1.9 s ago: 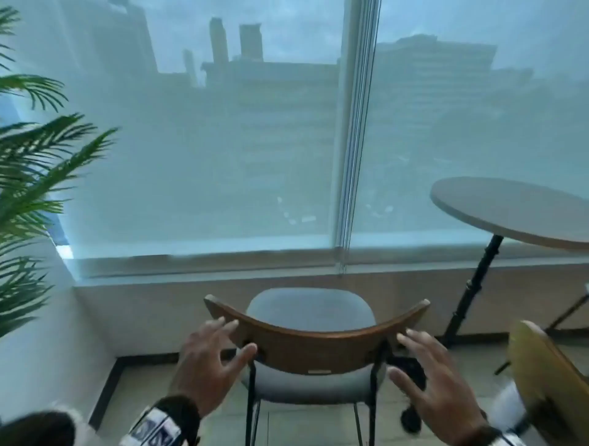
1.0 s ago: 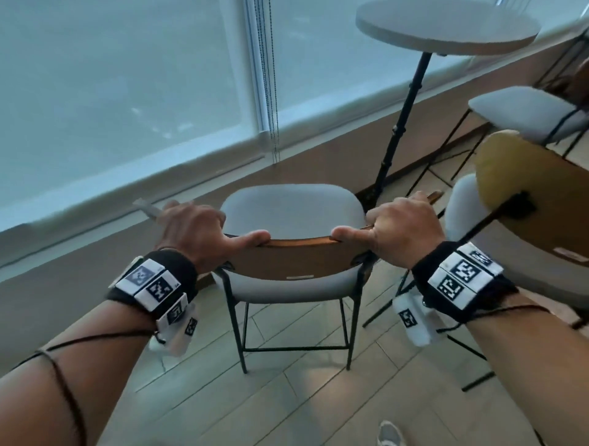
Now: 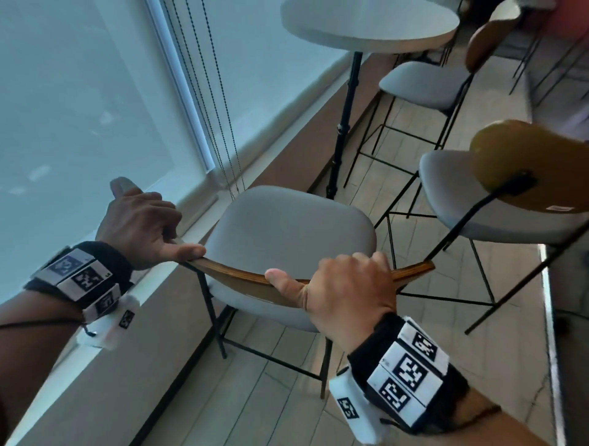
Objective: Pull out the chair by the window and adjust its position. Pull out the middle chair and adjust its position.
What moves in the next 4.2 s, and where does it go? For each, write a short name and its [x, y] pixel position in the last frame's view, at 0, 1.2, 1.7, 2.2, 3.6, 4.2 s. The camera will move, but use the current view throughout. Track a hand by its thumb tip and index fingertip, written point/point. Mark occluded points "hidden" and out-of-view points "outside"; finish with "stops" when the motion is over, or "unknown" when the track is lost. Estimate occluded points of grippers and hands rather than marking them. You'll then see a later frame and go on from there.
bar chair with grey seat and wooden back: [283, 259] [273, 249] [273, 240] stops
bar chair with grey seat and wooden back: [502, 198] [502, 198] [502, 198] [502, 198] [547, 185] [517, 168]
left hand: [205, 242]/[163, 241] [222, 253]/[200, 256] unknown
right hand: [266, 276]/[333, 301] [319, 288]/[336, 262] unknown

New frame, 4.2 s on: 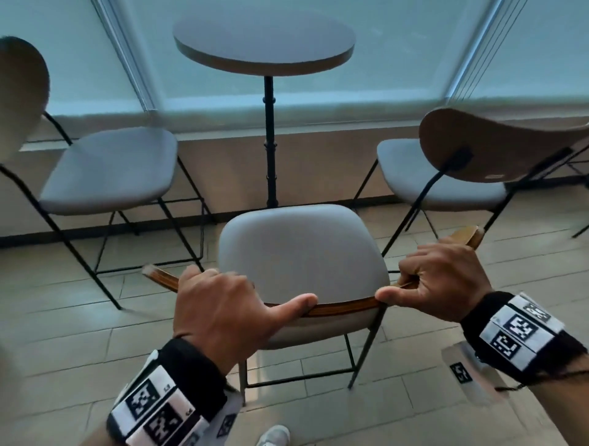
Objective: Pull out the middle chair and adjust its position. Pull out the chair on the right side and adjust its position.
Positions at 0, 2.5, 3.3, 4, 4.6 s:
bar chair with grey seat and wooden back: [302, 276] [301, 253] stops
bar chair with grey seat and wooden back: [444, 175] [444, 175] [440, 178] [445, 168] [421, 163]

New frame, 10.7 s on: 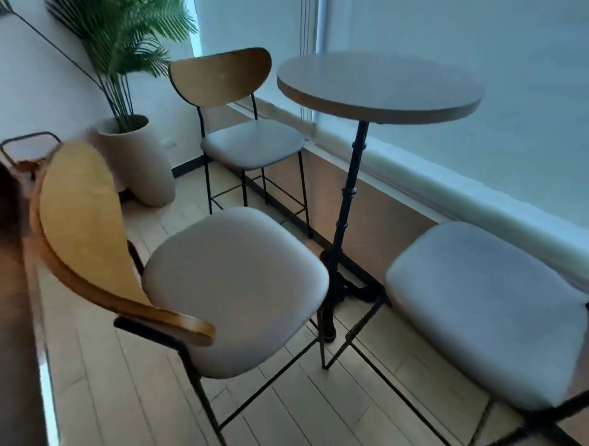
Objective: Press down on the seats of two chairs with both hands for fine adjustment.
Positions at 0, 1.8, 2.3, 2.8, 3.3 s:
bar chair with grey seat and wooden back: [250, 144] [250, 144] [249, 145] [253, 149] [258, 154]

